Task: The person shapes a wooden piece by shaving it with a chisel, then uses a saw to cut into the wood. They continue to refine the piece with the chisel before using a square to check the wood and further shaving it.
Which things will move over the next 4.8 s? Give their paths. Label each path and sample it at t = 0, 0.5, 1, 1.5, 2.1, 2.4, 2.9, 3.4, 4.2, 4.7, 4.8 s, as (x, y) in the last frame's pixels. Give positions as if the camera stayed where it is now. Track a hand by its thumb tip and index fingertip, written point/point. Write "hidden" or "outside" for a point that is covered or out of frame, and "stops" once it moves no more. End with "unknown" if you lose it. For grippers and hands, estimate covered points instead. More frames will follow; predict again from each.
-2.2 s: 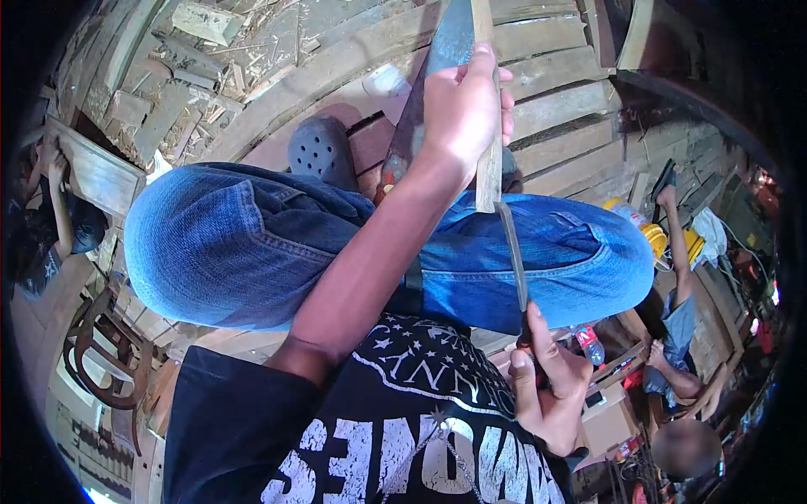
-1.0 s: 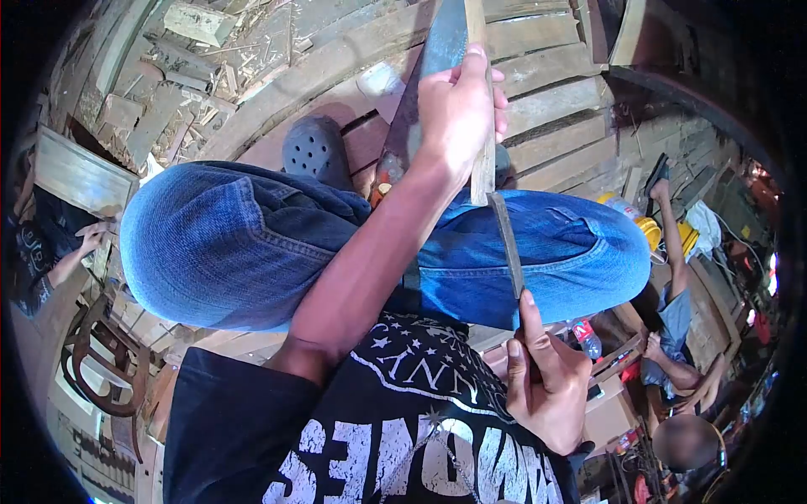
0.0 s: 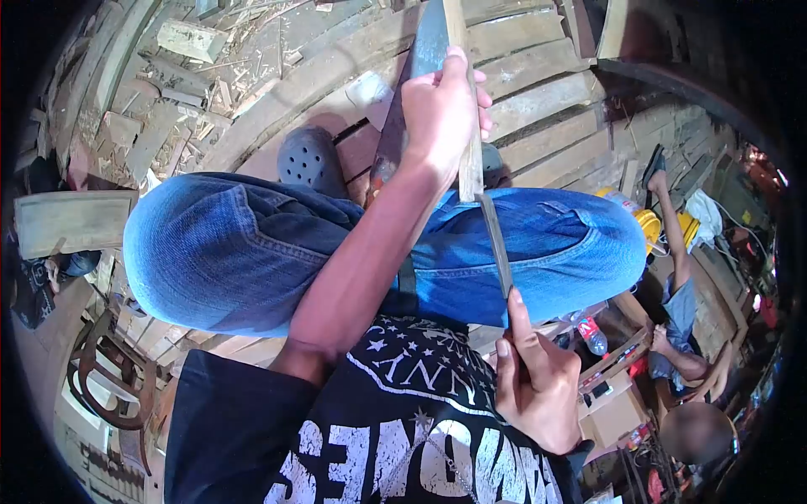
chisel with red and black handle: (509, 299) (505, 293) (500, 285) (497, 279) (499, 280) (497, 278) (492, 270) (497, 270) (495, 271) (494, 248) (495, 257)
right hand: (512, 342)/(515, 290) (505, 338)/(509, 282) (502, 336)/(508, 277) (498, 334)/(505, 273) (500, 333)/(506, 273) (500, 332)/(505, 272) (496, 329)/(500, 265) (496, 324)/(504, 265) (496, 325)/(501, 264) (497, 310)/(500, 248) (496, 313)/(500, 252)

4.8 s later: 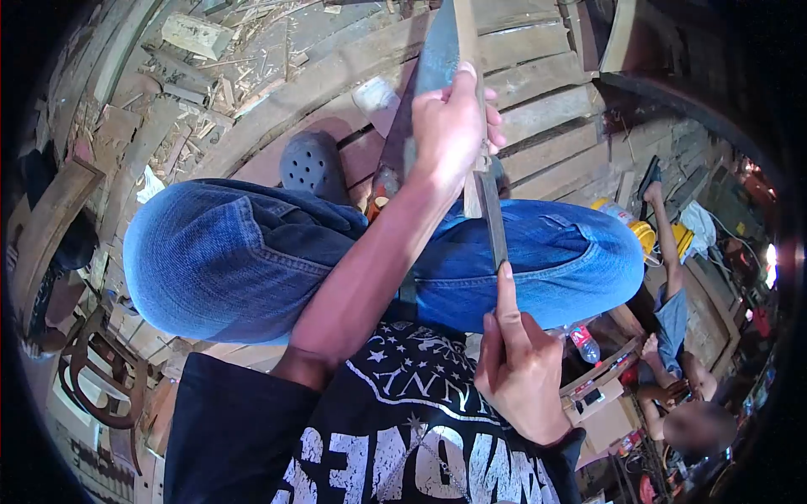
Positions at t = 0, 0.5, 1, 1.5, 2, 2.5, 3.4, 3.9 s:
chisel with red and black handle: (503, 271) (504, 249) (501, 233) (496, 230) (488, 225) (487, 230) (486, 207) (490, 208)
left hand: (467, 64)/(494, 99) (465, 63)/(491, 98) (460, 64)/(485, 92) (442, 117)/(484, 155) (439, 126)/(471, 197) (440, 131)/(467, 189) stops
right hand: (502, 325)/(509, 267) (503, 310)/(510, 245) (506, 290)/(508, 226) (501, 289)/(504, 226) (491, 287)/(497, 222) (486, 288)/(495, 227) (484, 277)/(497, 204) (485, 267)/(498, 195)

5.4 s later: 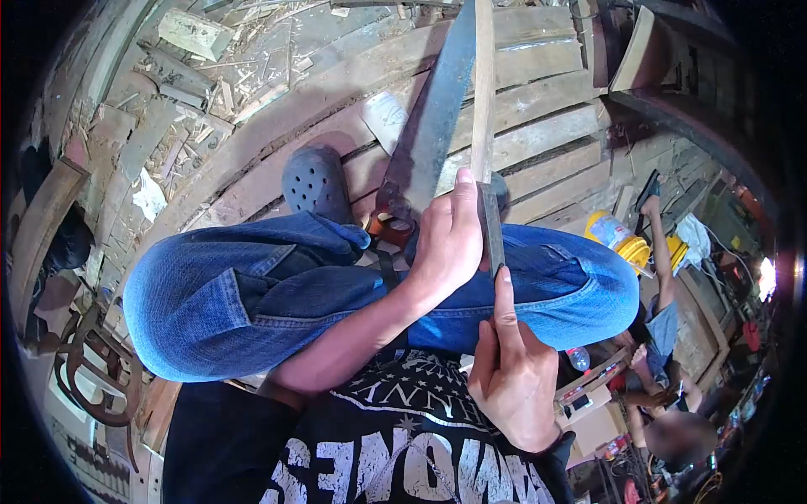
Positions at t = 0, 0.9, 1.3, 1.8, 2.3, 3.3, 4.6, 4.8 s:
long narrow wooden strip: (484, 86) (482, 79) (486, 78) (484, 79) (482, 77) (488, 75) (484, 69) (485, 68)
chisel with red and black handle: (499, 275) (489, 263) (492, 259) (494, 248) (490, 237) (501, 247) (493, 237) (494, 230)
left hand: (462, 167)/(491, 226) (452, 170)/(474, 218) (458, 171)/(474, 222) (459, 173)/(476, 220) (458, 171)/(475, 218) (464, 162)/(485, 213) (461, 146)/(479, 196) (463, 145)/(474, 197)
right hand: (500, 337)/(510, 276) (483, 328)/(498, 265) (486, 316)/(504, 251) (486, 307)/(505, 244) (488, 302)/(504, 238) (488, 305)/(514, 241) (487, 299)/(505, 233) (489, 293)/(506, 225)

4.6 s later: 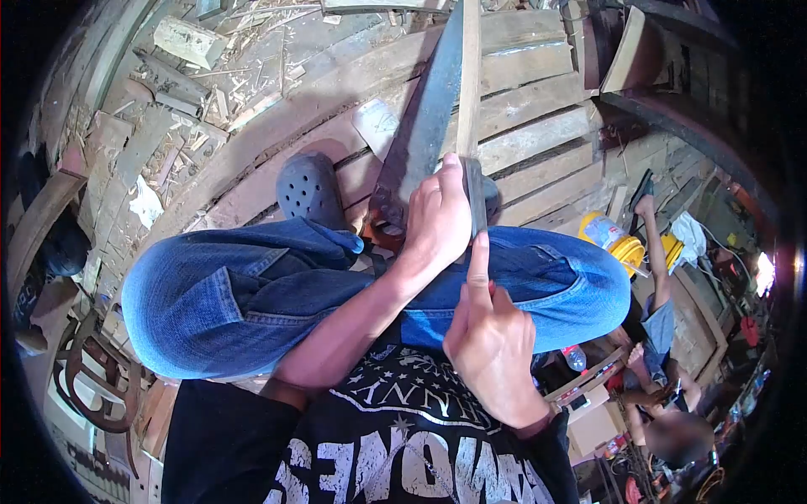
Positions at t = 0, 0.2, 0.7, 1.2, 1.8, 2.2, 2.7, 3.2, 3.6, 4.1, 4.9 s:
chisel with red and black handle: (480, 241) (481, 234) (486, 207) (484, 196) (484, 192) (484, 198) (481, 188) (499, 186) (507, 205) (506, 219) (501, 222)
left hand: (448, 153)/(467, 201) (449, 151)/(462, 202) (449, 159)/(467, 199) (445, 158)/(460, 199) (443, 159)/(460, 197) (439, 156)/(455, 195) (441, 159)/(459, 199) (441, 157)/(465, 190) (455, 103)/(489, 144) (470, 97)/(495, 134) (462, 98)/(493, 140)
right hand: (475, 301)/(491, 237) (477, 296)/(492, 229) (482, 271)/(496, 209) (484, 253)/(497, 195) (484, 246)/(494, 192) (487, 249)/(494, 195) (479, 240)/(491, 187) (483, 220)/(513, 171) (486, 232)/(484, 227) (507, 266)/(516, 212) (494, 272)/(511, 217)

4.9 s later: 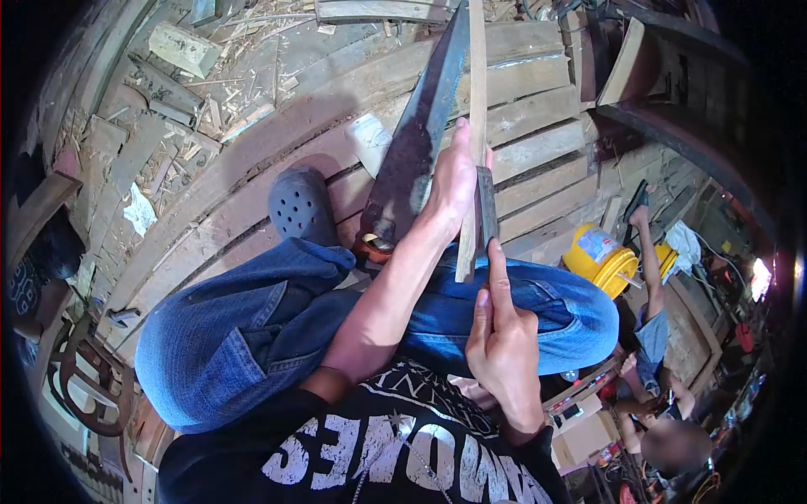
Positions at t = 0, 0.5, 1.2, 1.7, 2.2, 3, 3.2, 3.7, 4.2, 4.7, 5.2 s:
chisel with red and black handle: (492, 248) (491, 238) (481, 227) (485, 194) (483, 236) (481, 232) (480, 219) (479, 220) (478, 232) (484, 203) (481, 225)
left hand: (456, 117)/(486, 161) (451, 118)/(473, 174) (442, 113)/(460, 168) (452, 123)/(478, 180) (455, 124)/(470, 182) (456, 131)/(474, 182) (453, 130)/(475, 183) (454, 132)/(475, 187) (450, 128)/(471, 180) (459, 137)/(482, 192) (455, 136)/(473, 186)
right hand: (483, 299)/(502, 244) (485, 291)/(502, 234) (476, 278)/(490, 222) (476, 244)/(498, 188) (477, 287)/(490, 232) (476, 275)/(488, 223) (474, 267)/(486, 214) (475, 265)/(491, 210) (472, 285)/(489, 230) (478, 250)/(496, 197) (470, 275)/(489, 220)

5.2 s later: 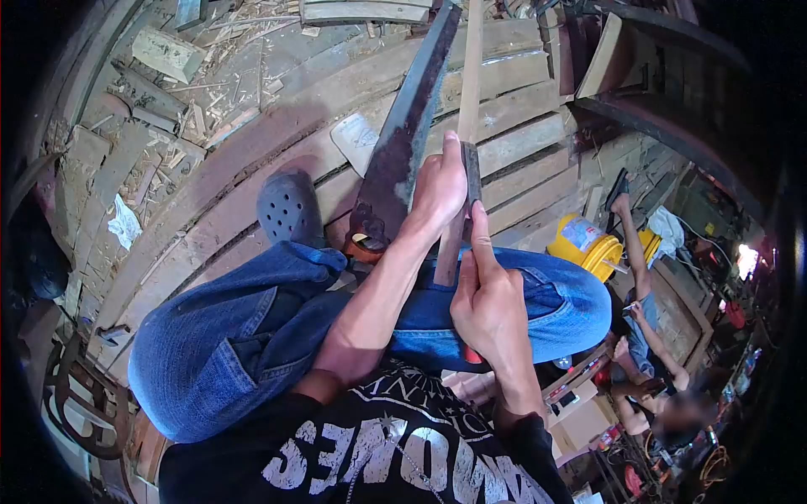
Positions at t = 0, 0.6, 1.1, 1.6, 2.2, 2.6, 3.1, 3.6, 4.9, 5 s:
long narrow wooden strip: (469, 105) (474, 110) (471, 106) (472, 108) (471, 99) (507, 75) (459, 2) (440, 37) (420, 79) (416, 65)
chisel with red and black handle: (477, 214) (483, 214) (478, 209) (498, 200) (606, 212) (585, 176) (515, 119) (483, 138) (433, 54) (429, 39)
left hand: (444, 131)/(463, 179) (450, 137)/(470, 185) (447, 131)/(468, 180) (449, 133)/(477, 186) (453, 120)/(477, 167) (484, 115)/(494, 164) (450, 33)/(469, 76) (431, 82)/(456, 127) (426, 142)/(459, 182) (420, 119)/(452, 163)
right hand: (469, 263)/(484, 209) (473, 263)/(492, 212) (472, 257)/(483, 204) (487, 248)/(502, 195) (591, 182)/(574, 178) (575, 192)/(566, 181) (517, 136)/(503, 118) (484, 155)/(476, 158) (404, 49)/(407, 57) (402, 37)/(408, 43)

